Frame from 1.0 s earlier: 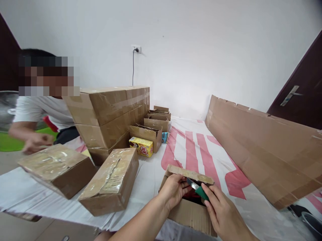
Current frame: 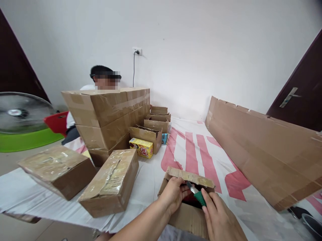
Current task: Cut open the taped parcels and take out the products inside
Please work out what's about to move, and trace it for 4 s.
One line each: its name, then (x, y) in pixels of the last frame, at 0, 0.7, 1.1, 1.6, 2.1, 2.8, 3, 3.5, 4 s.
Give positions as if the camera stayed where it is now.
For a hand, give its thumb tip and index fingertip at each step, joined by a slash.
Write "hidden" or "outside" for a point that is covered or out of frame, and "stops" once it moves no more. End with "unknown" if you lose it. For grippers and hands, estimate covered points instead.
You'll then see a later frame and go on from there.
green utility knife: (198, 195) (199, 185) (188, 178) (183, 183) (187, 178) (190, 180) (193, 182) (198, 181) (222, 177)
small cardboard parcel with torn flaps: (187, 204) (189, 210) (189, 210) (189, 213) (191, 211) (191, 211) (191, 213) (192, 214) (187, 210)
left hand: (187, 181)/(187, 178) (189, 187)/(190, 186) (191, 187)/(190, 187) (190, 187)/(187, 187) (192, 188)/(192, 187) (194, 188)/(192, 186) (196, 192)/(194, 188) (199, 192)/(196, 189) (191, 189)/(188, 186)
right hand: (206, 207)/(200, 188) (200, 195)/(197, 177) (196, 186)/(190, 177) (194, 191)/(187, 182) (193, 188)/(189, 179) (197, 190)/(194, 181) (200, 192)/(197, 184) (207, 189)/(203, 182) (229, 188)/(226, 182)

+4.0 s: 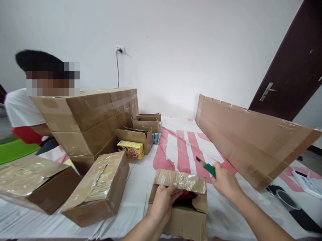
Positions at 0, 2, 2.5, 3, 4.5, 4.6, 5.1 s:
green utility knife: (209, 169) (224, 206) (220, 201) (217, 198) (214, 201) stops
small cardboard parcel with torn flaps: (179, 204) (171, 172) (170, 174) (170, 174) (170, 174) (176, 183) (185, 165)
red snack packet: hidden (161, 172) (161, 172) (161, 172) (163, 175) (164, 176) (201, 141)
left hand: (180, 183)/(178, 181) (175, 197)/(180, 193) unknown
right hand: (216, 177)/(213, 172) (223, 213)/(219, 208) unknown

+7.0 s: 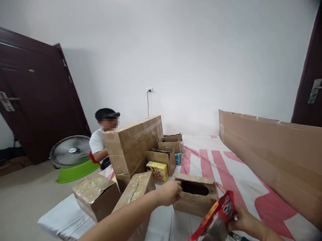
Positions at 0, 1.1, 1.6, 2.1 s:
small cardboard parcel with torn flaps: (195, 195) (156, 179) (160, 169) (165, 158)
red snack packet: (215, 221) (163, 192) (162, 185) (167, 169)
left hand: (177, 199)/(180, 199) (146, 194)/(146, 192) (162, 167)/(162, 165) (166, 158)/(165, 156)
right hand: (226, 224)/(219, 207) (171, 192)/(170, 184) (169, 183)/(170, 177) (172, 169)/(173, 164)

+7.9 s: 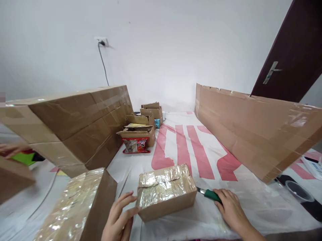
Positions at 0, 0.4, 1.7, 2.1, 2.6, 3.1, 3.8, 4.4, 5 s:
green utility knife: (211, 195) (212, 171) (181, 179) (200, 168) (206, 179) (212, 193) stops
cardboard parcel with shiny tape: (166, 191) (171, 191) (171, 192) (171, 191) (173, 194) (177, 200) (163, 207) (168, 222) (172, 222)
left hand: (130, 215)/(140, 211) (138, 216)/(141, 212) (138, 215)/(141, 211) (139, 215)/(141, 212) (144, 216)/(138, 201) (141, 226)/(142, 215) (133, 218)/(132, 217) outside (141, 235)/(140, 240)
right hand: (218, 201)/(212, 191) (217, 179)/(213, 169) (190, 177)/(184, 174) (204, 170)/(201, 166) (200, 197)/(196, 181) unknown

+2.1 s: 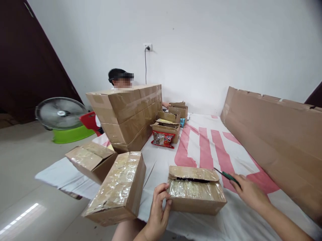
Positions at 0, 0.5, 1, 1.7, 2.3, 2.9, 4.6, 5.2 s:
green utility knife: (229, 177) (236, 190) (245, 207) stops
cardboard parcel with shiny tape: (195, 190) (195, 194) (203, 200) (190, 202) (196, 218) (199, 219) hidden (193, 158)
purple soft pack: hidden hidden hidden (208, 206) (208, 206) (198, 204) (243, 206) (218, 197)
left hand: (167, 200)/(170, 198) (169, 204)/(166, 188) (168, 211)/(170, 202) (164, 201)/(162, 200) (169, 224)/(164, 223) (171, 219)/(169, 223) unknown
right hand: (232, 180)/(229, 176) (226, 207)/(221, 189) unknown

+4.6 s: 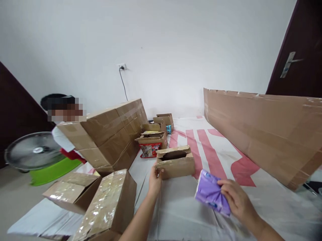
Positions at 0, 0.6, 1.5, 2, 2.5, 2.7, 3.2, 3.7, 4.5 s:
cardboard parcel with shiny tape: hidden (176, 162) (176, 162) (170, 162) (145, 158) (145, 156) (144, 146) (148, 138) (148, 139)
purple soft pack: (213, 192) (195, 191) (180, 183) (177, 181) (152, 175) (150, 172) (148, 158) (152, 149) (152, 150)
right hand: (223, 191)/(220, 192) (203, 197)/(206, 178) (192, 188)/(194, 172) unknown

